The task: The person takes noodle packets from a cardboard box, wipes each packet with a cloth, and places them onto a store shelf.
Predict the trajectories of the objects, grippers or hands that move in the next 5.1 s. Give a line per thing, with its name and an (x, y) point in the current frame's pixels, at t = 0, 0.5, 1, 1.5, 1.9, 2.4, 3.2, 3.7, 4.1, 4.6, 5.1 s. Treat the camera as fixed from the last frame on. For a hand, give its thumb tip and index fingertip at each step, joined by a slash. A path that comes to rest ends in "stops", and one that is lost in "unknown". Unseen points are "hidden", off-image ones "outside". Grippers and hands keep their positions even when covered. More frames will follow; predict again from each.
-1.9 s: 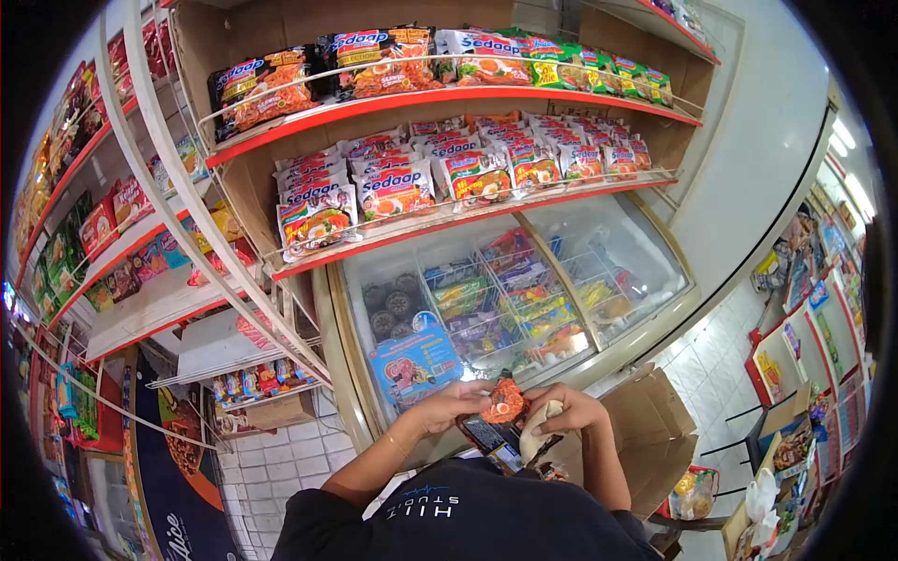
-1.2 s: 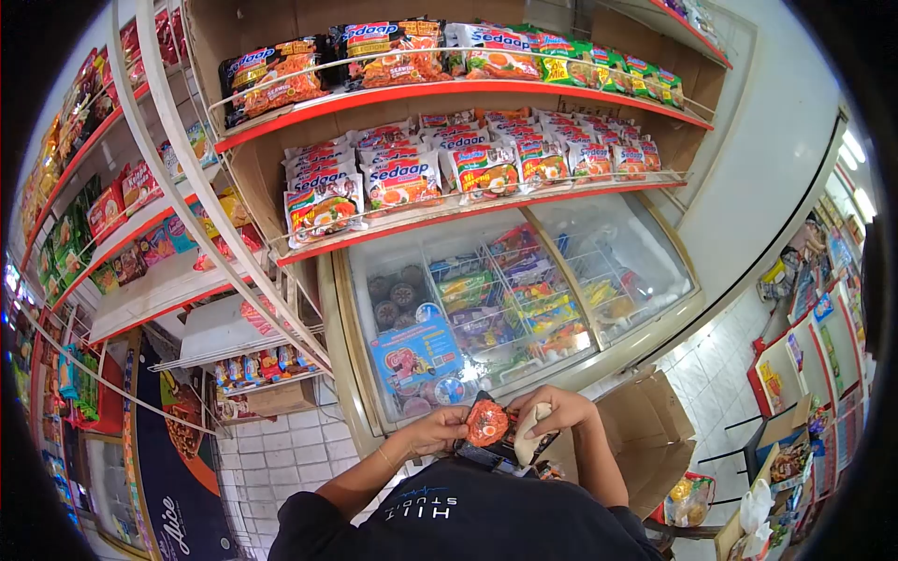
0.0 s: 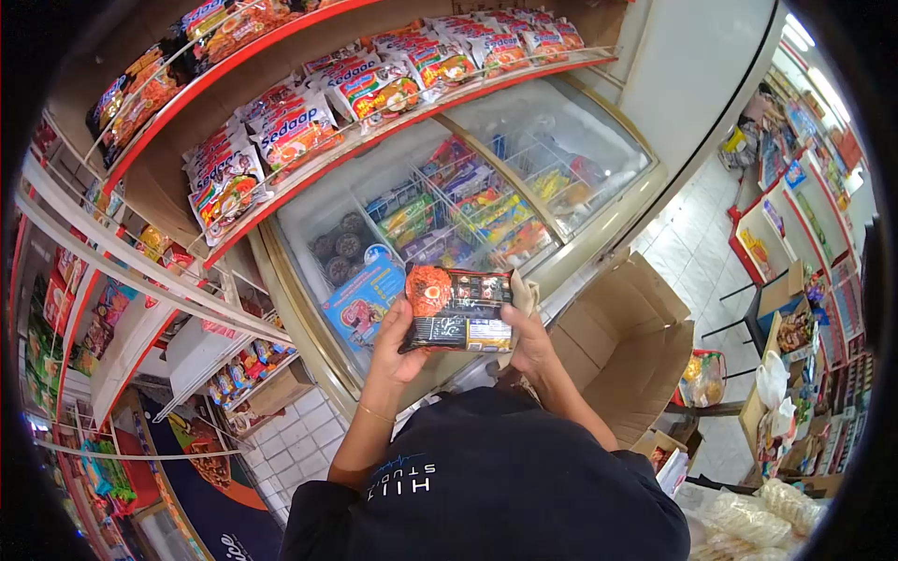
black Sedaap noodle packet: (459, 309) (457, 326) (483, 349) (494, 376) (508, 352) (501, 322) (503, 358) (429, 326) (404, 313) (358, 313) (385, 260)
beige wiping cloth: (522, 297) (475, 383) (562, 290) (481, 338) (553, 308) (536, 376) (545, 322) (491, 317) (454, 301) (392, 304) (433, 252)
left hand: (405, 301)/(420, 294) (431, 295)/(453, 299) (457, 311)/(483, 313) (467, 323)/(489, 319) (469, 317)/(507, 313) (447, 304)/(484, 291) (461, 316)/(495, 322) (405, 328)/(408, 320) (390, 318)/(382, 299) (354, 319)/(347, 293) outside
right hand: (514, 301)/(505, 274) (485, 376)/(471, 360) (543, 300)/(561, 265) (504, 365)/(481, 339) (547, 329)/(551, 301) (541, 386)/(537, 368) (523, 331)/(513, 316) (467, 315)/(466, 300) (435, 305)/(438, 273) (375, 326)/(377, 292) (407, 270)/(415, 234)

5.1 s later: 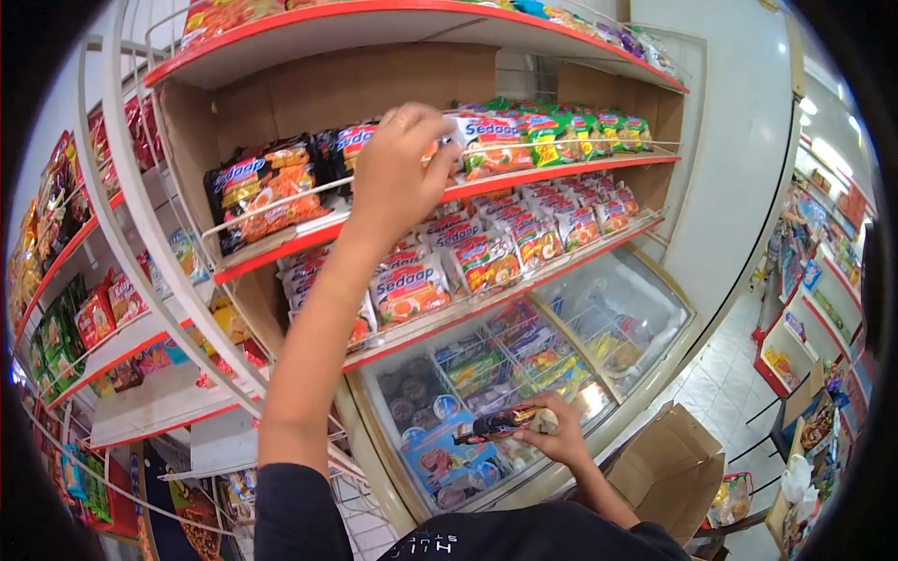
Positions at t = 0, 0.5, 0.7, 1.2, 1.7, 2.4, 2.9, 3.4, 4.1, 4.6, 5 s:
black Sedaap noodle packet: (497, 425) (598, 124) (555, 101) (533, 69) (305, 83) (258, 119) (238, 145) hidden hidden hidden hidden
beige wiping cloth: (542, 422) (640, 139) (590, 99) (566, 64) (328, 65) (311, 83) (295, 100) (660, 344) (644, 491) (587, 517) (589, 520)
left hand: (455, 148)/(450, 129) (486, 149)/(478, 115) (478, 144)/(472, 117) (435, 97)/(435, 78) (353, 344)/(349, 346) (324, 425)/(328, 429) (295, 420)/(340, 423) unknown
right hand: (518, 436)/(528, 407) (614, 143)/(622, 116) (569, 113)/(574, 91) (546, 77)/(561, 53) (326, 83)/(334, 56) (264, 125)/(269, 103) (314, 107)/(303, 86) (633, 345)/(638, 318) (641, 494)/(640, 492) (585, 527)/(591, 505) (590, 530)/(592, 524)

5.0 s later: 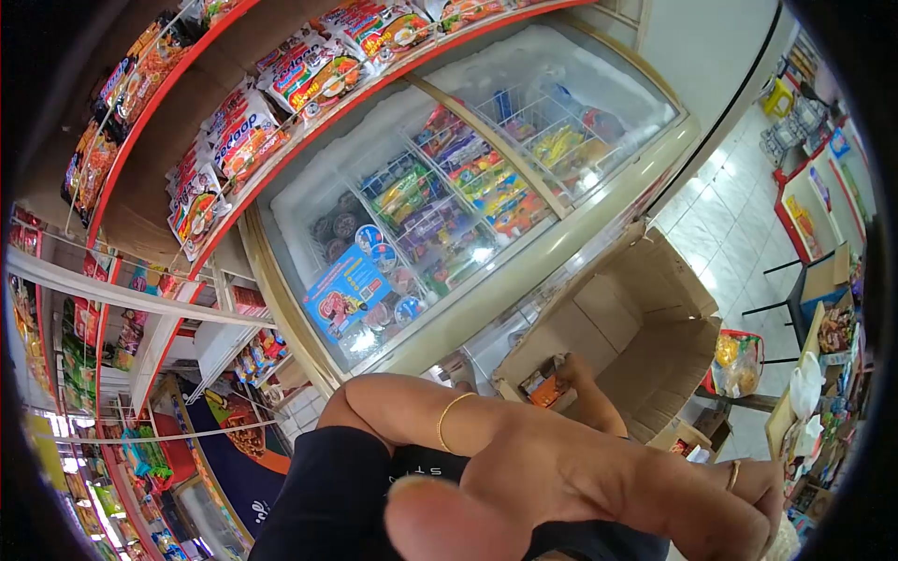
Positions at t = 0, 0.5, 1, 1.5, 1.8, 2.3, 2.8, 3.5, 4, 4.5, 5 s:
beige wiping cloth: (560, 365) (651, 361) (652, 402) (596, 441) (661, 422) (556, 386) (589, 401) (596, 424) (583, 412) (563, 417) (579, 363)
orange Sedaap noodle packet: (544, 386) (619, 363) (591, 403) (601, 416) (593, 413) (566, 404) (557, 412) (561, 447) (568, 422) (535, 392) (539, 421)
clear plastic wrapper: hidden (587, 332) (581, 325) (615, 355) (622, 372) stops
right hand: (559, 379)/(565, 370) (636, 366)/(635, 351) (640, 401)/(650, 373) (579, 440)/(591, 431) (664, 418)/(674, 401) (544, 420)/(561, 384) (616, 397)/(601, 379) (561, 441)/(574, 390) (555, 423)/(588, 402) (545, 438)/(552, 423) (580, 390)/(579, 372)

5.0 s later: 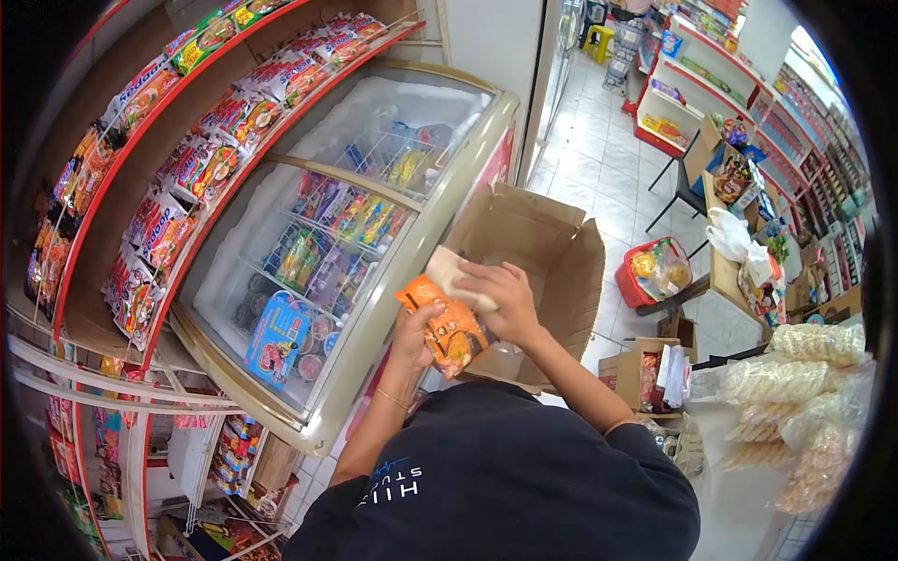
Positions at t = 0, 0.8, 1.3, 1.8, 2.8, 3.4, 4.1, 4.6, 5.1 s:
beige wiping cloth: (457, 278) (515, 313) (515, 316) (531, 292) (459, 274) (424, 312) (464, 302) (490, 295) (420, 301)
orange Sedaap noodle packet: (443, 325) (420, 303) (438, 302) (471, 322) (443, 318) (420, 286) (464, 295) (444, 314) (415, 301)
left hand: (438, 305)/(436, 284) (363, 290)/(390, 271) (381, 283)/(406, 264) (423, 295)/(437, 277) (392, 292)/(424, 271) (365, 281)/(384, 258) (468, 345)/(466, 316) (436, 313)/(432, 295) (422, 312)/(401, 286)
right hand: (473, 300)/(461, 284) (508, 322)/(511, 309) (501, 315)/(498, 296) (525, 296)/(527, 282) (474, 304)/(464, 277) (442, 344)/(424, 317) (503, 282)/(466, 279) (475, 298)/(471, 290) (456, 330)/(428, 311)

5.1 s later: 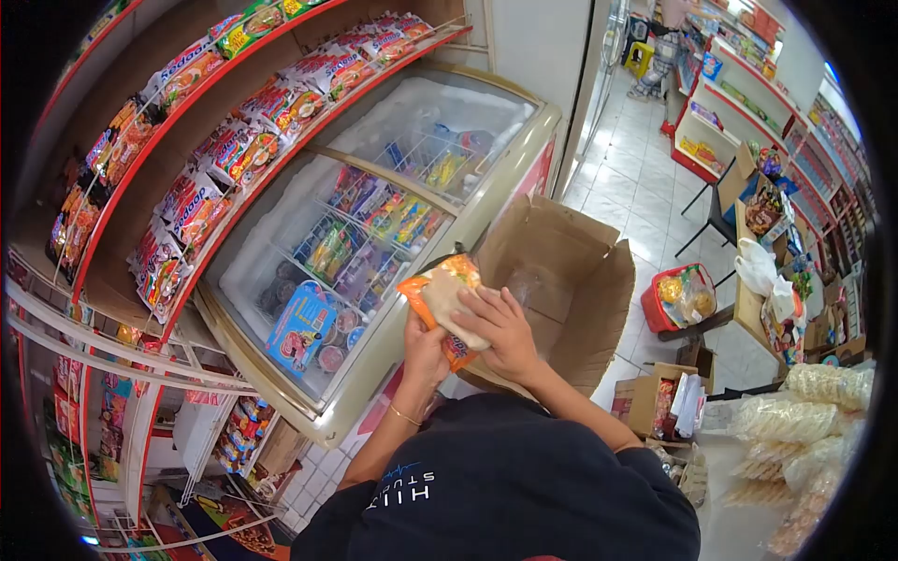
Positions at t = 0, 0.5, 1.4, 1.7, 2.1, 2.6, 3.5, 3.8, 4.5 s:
beige wiping cloth: (452, 306) (494, 301) (239, 290) (190, 269) (166, 264) (159, 285) (112, 106) (112, 107) (118, 112)
orange Sedaap noodle packet: (446, 306) (371, 295) (197, 298) (153, 294) (145, 298) (125, 277) (80, 126) (85, 129) (94, 139)
left hand: (452, 317)/(434, 289) (360, 296)/(352, 281) (190, 316)/(189, 299) (136, 317)/(145, 297) (133, 334)/(139, 304) (139, 313)/(128, 299) (206, 348)/(210, 338) (204, 351)/(208, 343) (230, 335)/(235, 328)
right hand: (484, 338)/(459, 316) (462, 298)/(462, 312) (223, 304)/(213, 259) (169, 283)/(163, 251) (147, 284)/(143, 258) (149, 277)/(139, 236) (101, 104)/(86, 94) (98, 108)/(88, 107) (102, 120)/(98, 108)

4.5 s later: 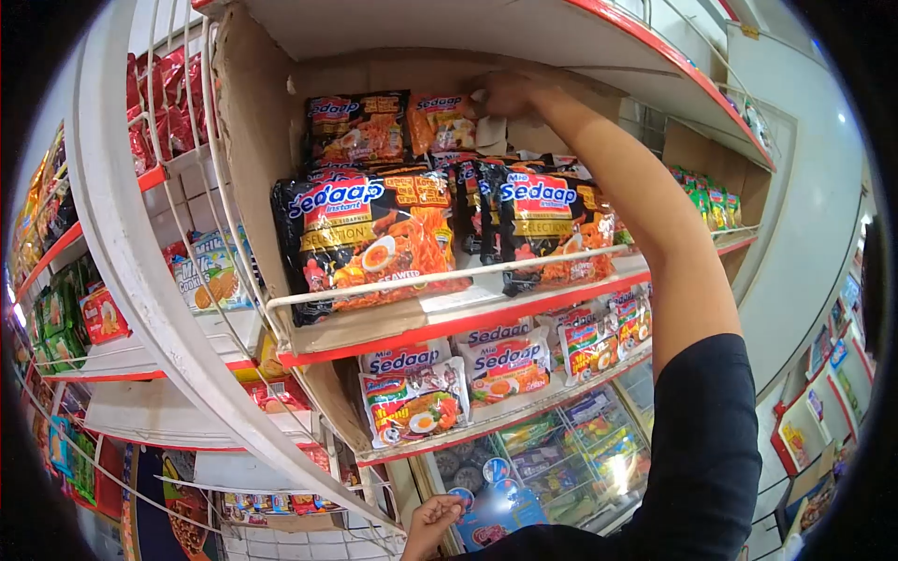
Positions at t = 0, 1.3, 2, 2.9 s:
beige wiping cloth: (491, 132) (471, 122) (396, 124) (576, 240)
orange Sedaap noodle packet: (443, 125) (417, 98) (340, 120) (344, 182)
left hand: (454, 508)/(458, 500) (433, 519)/(436, 513) (433, 521)/(435, 513) (446, 538)/(450, 532)
right hand: (469, 116)/(464, 91) (446, 99)/(443, 61) (365, 105)/(350, 77) (581, 221)/(587, 201)

